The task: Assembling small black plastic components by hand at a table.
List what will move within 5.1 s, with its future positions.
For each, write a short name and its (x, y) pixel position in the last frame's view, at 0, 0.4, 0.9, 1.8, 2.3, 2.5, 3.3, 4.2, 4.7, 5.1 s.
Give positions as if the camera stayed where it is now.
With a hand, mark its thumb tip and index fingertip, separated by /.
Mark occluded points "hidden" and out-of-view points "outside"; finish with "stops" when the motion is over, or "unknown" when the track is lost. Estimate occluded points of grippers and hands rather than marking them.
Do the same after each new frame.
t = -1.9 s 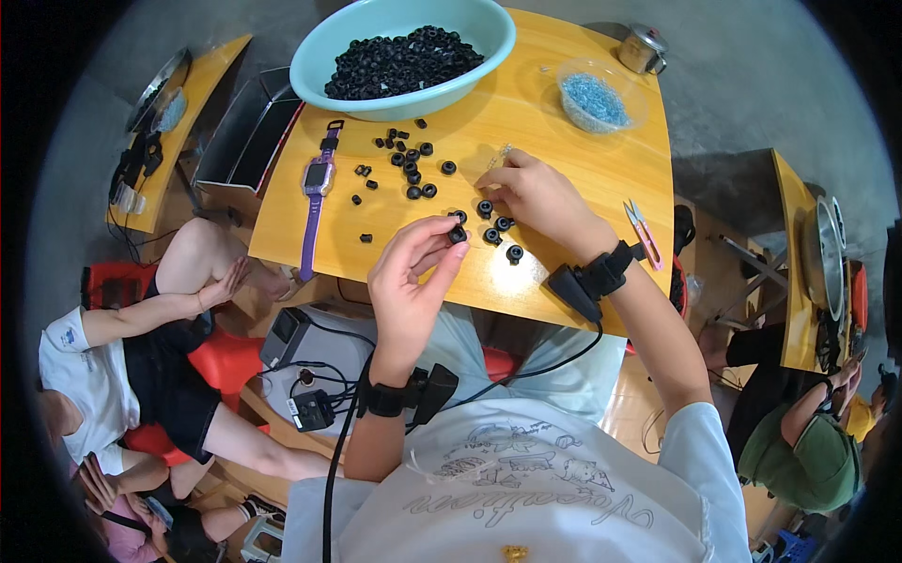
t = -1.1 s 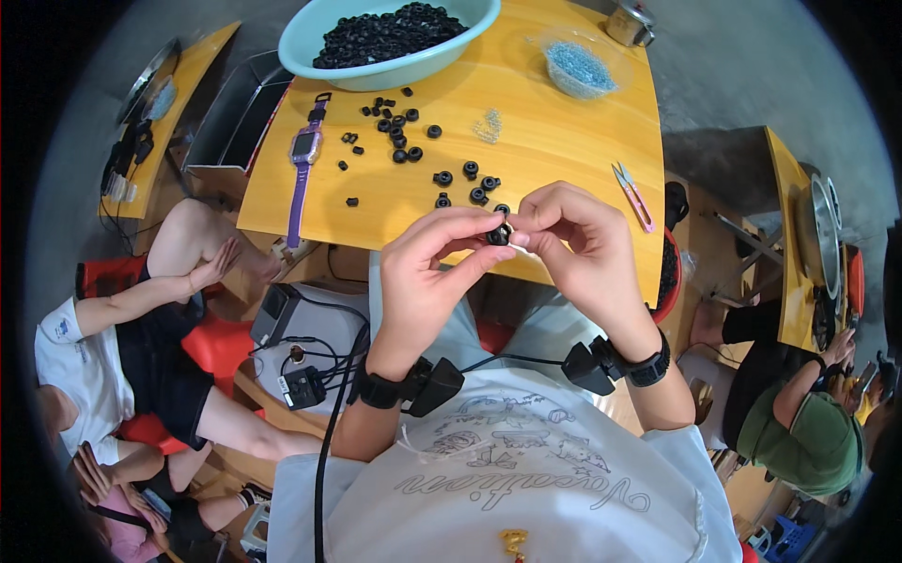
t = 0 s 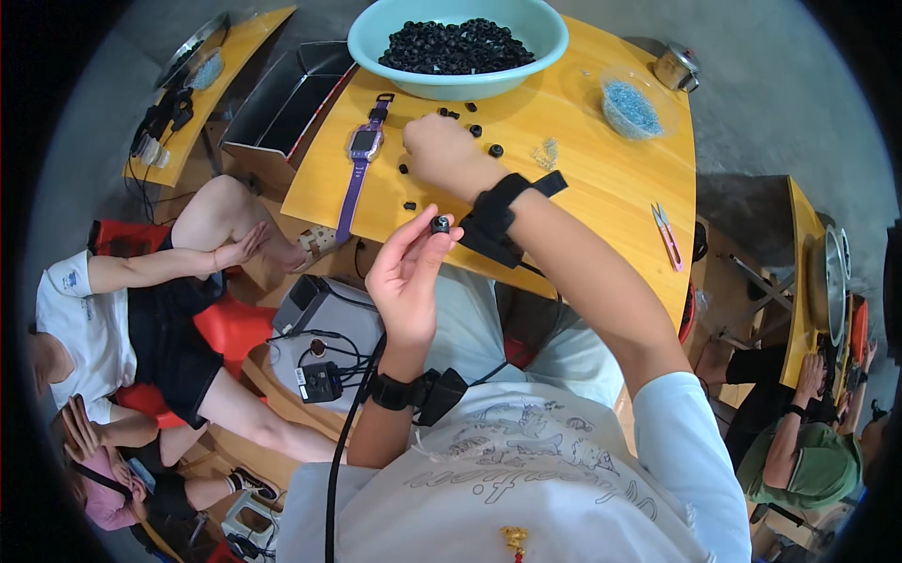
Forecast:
round black cord lock body: (440, 224) (488, 230) (560, 263) (568, 283) (571, 286) (571, 293) (573, 291) (623, 355) (653, 390) (653, 392)
small metal spring: (443, 222) (498, 223) hidden hidden hidden hidden hidden hidden hidden hidden
small black cord lock plunger: (506, 189) (552, 213) (593, 267) (586, 294) (575, 297) hidden hidden (623, 372) (650, 407) (651, 410)
left hand: (439, 238)/(431, 207) (490, 249)/(479, 204) (557, 285)/(553, 245) (559, 299)/(572, 266) (567, 308)/(583, 271) (564, 307)/(583, 276) (561, 307)/(577, 275) (613, 389)/(627, 342) (636, 417)/(654, 379) (643, 416)/(657, 379)
right hand: (421, 151)/(420, 151) (557, 218)/(552, 192) (590, 278)/(592, 252) (583, 299)/(592, 291) (578, 300)/(589, 296) (577, 302)/(585, 296) (577, 301)/(564, 303) (574, 411)/(608, 314) (643, 456)/(640, 359) (646, 458)/(642, 359)

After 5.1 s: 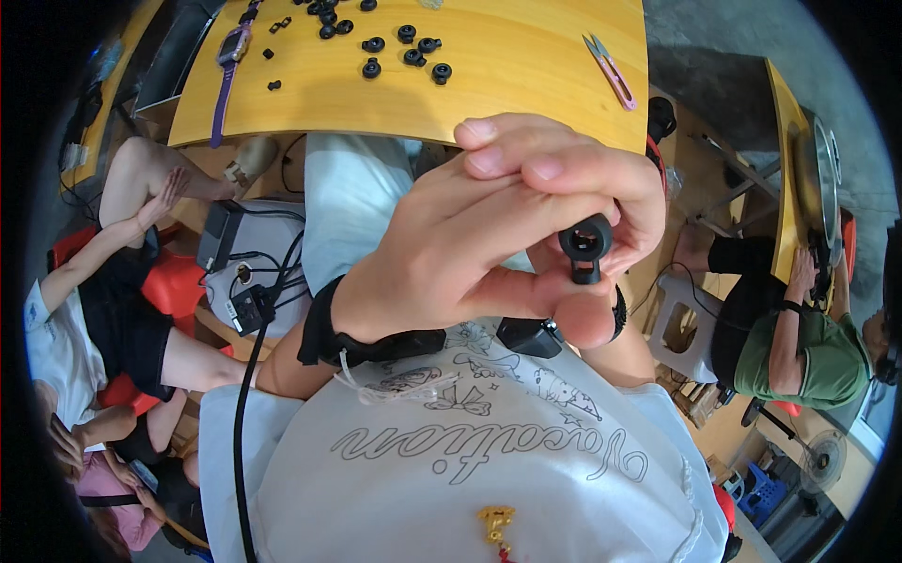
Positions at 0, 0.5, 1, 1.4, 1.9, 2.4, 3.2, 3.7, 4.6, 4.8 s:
round black cord lock body: (585, 238) (595, 168) (588, 112) (565, 111) (582, 116) (500, 85) hidden hidden hidden hidden
small black cord lock plunger: (585, 270) (600, 205) (598, 142) (570, 134) (585, 138) hidden hidden hidden hidden hidden
bunch of assembled black cord locks: (407, 55) (407, 55) (407, 55) (407, 55) (407, 55) (407, 55) (384, 53) (403, 57) (688, 187) hidden
left hand: (583, 287)/(592, 218) (599, 240)/(621, 172) (602, 191)/(589, 115) (579, 177)/(558, 109) (579, 172)/(574, 122) (496, 114)/(494, 65) (278, 90)/(272, 57) (270, 86)/(291, 66) (314, 80)/(340, 63) (319, 75)/(336, 64)
right hand: (586, 362)/(538, 164) (576, 326)/(596, 82) (625, 199)/(558, 52) (610, 133)/(537, 63) (670, 155)/(558, 79) (631, 101)/(533, 17) (364, 102)/(371, 36) (388, 71)/(399, 63) (709, 168)/(697, 166) (708, 165)/(696, 164)

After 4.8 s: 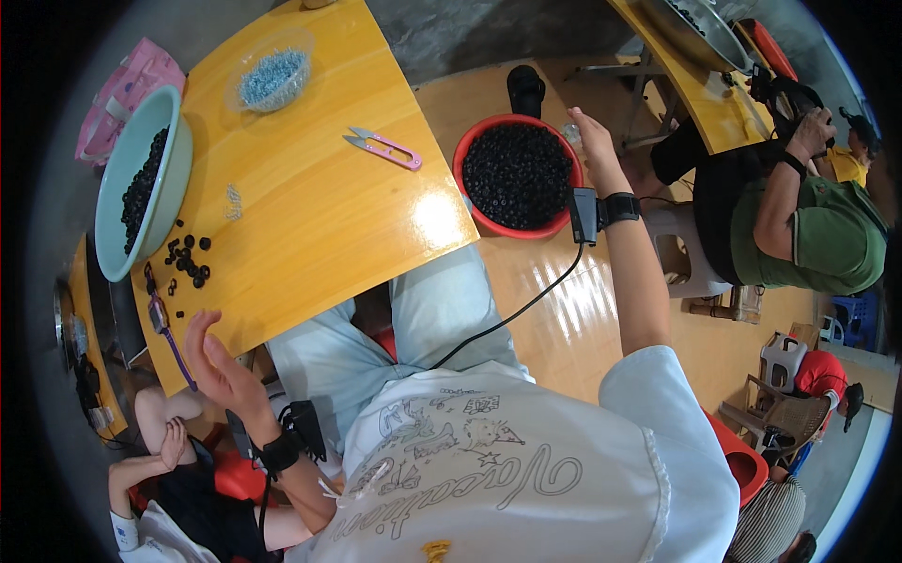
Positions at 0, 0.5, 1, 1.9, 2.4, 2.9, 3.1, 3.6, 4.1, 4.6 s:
round black cord lock body: (203, 272) (203, 272) (203, 272) (240, 289) (245, 290) (249, 294) (255, 297) (249, 305) (223, 342) (241, 320)
small metal spring: hidden hidden hidden hidden hidden (203, 261) (216, 328) (225, 323) (200, 359) (216, 336)
small black cord lock plunger: (171, 290) (171, 290) (171, 290) (171, 290) (171, 290) (171, 290) (171, 290) (171, 290) (187, 306) (178, 311)
left hand: (206, 340)/(211, 319) (231, 327)/(228, 320) (179, 340)/(188, 338) (227, 318)/(213, 306) (234, 315)/(217, 302) (238, 325)/(220, 310) (241, 329)/(222, 316) (237, 334)/(225, 327) (200, 374)/(205, 354) (219, 352)/(216, 335)
right hand: (575, 110)/(567, 115) (533, 73)/(507, 68) (212, 276)/(200, 259) (219, 266)/(218, 258) (244, 201)/(238, 188) (204, 259)/(204, 249) (217, 325)/(217, 314) (205, 320)/(205, 314) (192, 306)/(185, 295) (180, 302)/(179, 293)

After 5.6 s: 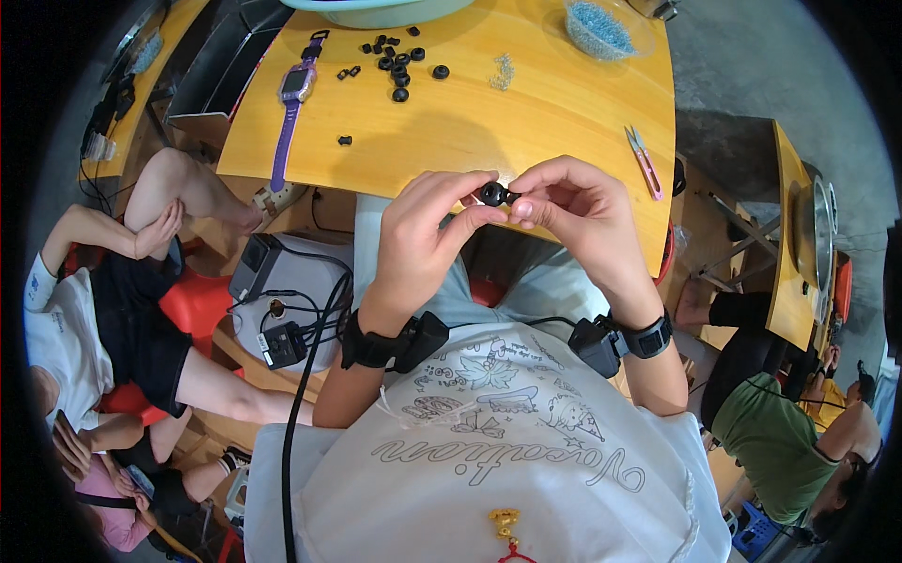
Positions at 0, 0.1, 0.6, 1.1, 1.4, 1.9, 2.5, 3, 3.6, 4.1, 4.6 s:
round black cord lock body: (492, 194) (492, 193) (500, 198) (496, 191) (502, 200) (507, 208) (527, 230) (561, 264) (573, 286) (582, 288) (573, 292)
small black cord lock plunger: (512, 197) (512, 198) (512, 210) (505, 205) (510, 215) hidden hidden (573, 285) (585, 308) (596, 310) (587, 314)
left hand: (492, 215)/(485, 181) (493, 213)/(489, 174) (513, 238)/(508, 177) (496, 219)/(499, 175) (501, 224)/(504, 183) (502, 230)/(510, 188) (538, 256)/(507, 219) (589, 310)/(563, 266) (592, 330)/(580, 289) (602, 341)/(568, 280) (584, 354)/(553, 283)
right hand: (519, 208)/(515, 189) (517, 211)/(515, 192) (519, 218)/(523, 209) (522, 208)/(513, 200) (520, 204)/(505, 197) (517, 212)/(504, 213) (542, 229)/(524, 233) (553, 324)/(539, 200) (573, 328)/(569, 231) (626, 348)/(576, 221) (562, 338)/(562, 211)

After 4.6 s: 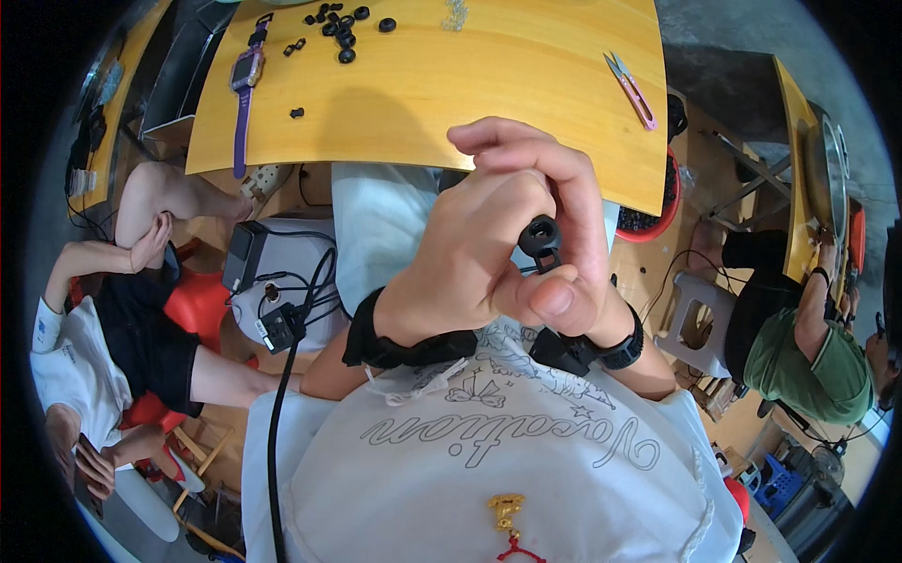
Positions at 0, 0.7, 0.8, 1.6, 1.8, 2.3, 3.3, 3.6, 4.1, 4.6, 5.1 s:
round black cord lock body: (538, 235) (592, 285) (595, 284) (607, 304) (622, 310) (549, 209) (513, 207) (546, 262) (586, 308) (491, 108) (491, 108)
small black cord lock plunger: (547, 260) (591, 311) (594, 309) (606, 330) (617, 337) (563, 239) (523, 236) (552, 289) hidden hidden hidden
left hand: (565, 310)/(524, 228) (605, 346)/(559, 261) (612, 355)/(563, 268) (622, 407)/(592, 288) (628, 407)/(624, 280) (577, 250)/(527, 189) (537, 264)/(504, 192) (569, 302)/(533, 248) (616, 392)/(572, 286) (502, 128)/(496, 75) (375, 103)/(364, 107)
right hand: (517, 295)/(506, 136) (572, 404)/(544, 216) (573, 410)/(547, 217) (589, 430)/(560, 218) (589, 428)/(570, 202) (611, 264)/(580, 193) (547, 218)/(524, 191) (536, 398)/(464, 144) (515, 353)/(502, 190) (558, 108)/(565, 77) (466, 39)/(465, 15)

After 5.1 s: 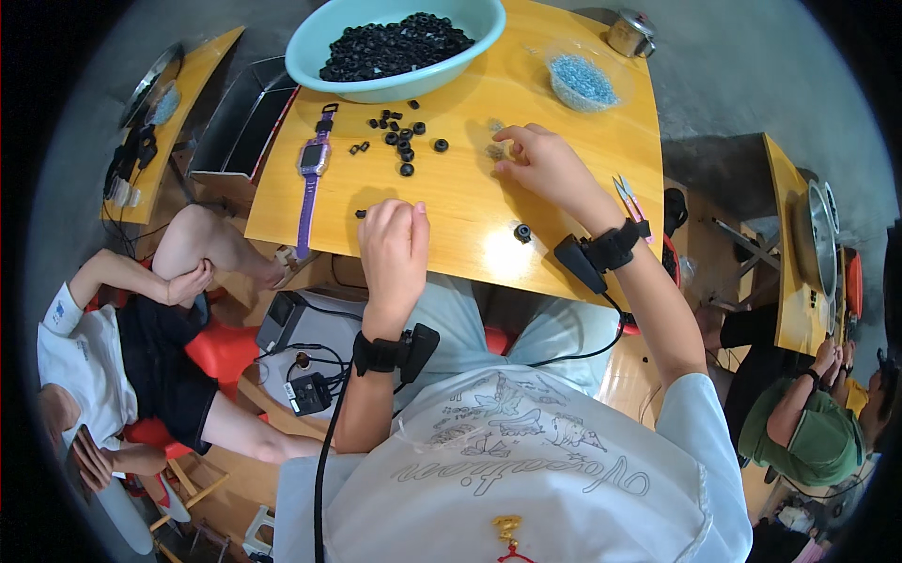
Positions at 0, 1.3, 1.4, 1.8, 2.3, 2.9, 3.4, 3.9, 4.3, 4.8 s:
round black cord lock body: (406, 169) (501, 226) (510, 239) (482, 241) (419, 232) (429, 241) (436, 245) (417, 250) (382, 263) (442, 273)
small metal spring: hidden (551, 226) (537, 242) (494, 237) (466, 237) (441, 237) (434, 240) (428, 244) (393, 255) (454, 268)
small black cord lock plunger: (361, 214) (361, 214) (361, 214) (361, 214) (361, 214) (361, 214) (361, 214) (361, 214) (367, 215) (471, 271)
left hand: (429, 216)/(418, 216) (481, 236)/(502, 206) (490, 246)/(508, 215) (473, 253)/(477, 224) (419, 234)/(432, 210) (427, 243)/(436, 221) (440, 254)/(446, 227) (423, 256)/(428, 230) (390, 263)/(399, 242) (445, 274)/(450, 255)
right hand: (503, 163)/(503, 139) (550, 242)/(557, 214) (542, 260)/(549, 236) (514, 249)/(514, 240) (475, 234)/(447, 221) (464, 244)/(454, 229) (479, 246)/(461, 233) (412, 212)/(405, 190) (371, 220)/(380, 209) (488, 274)/(479, 254)

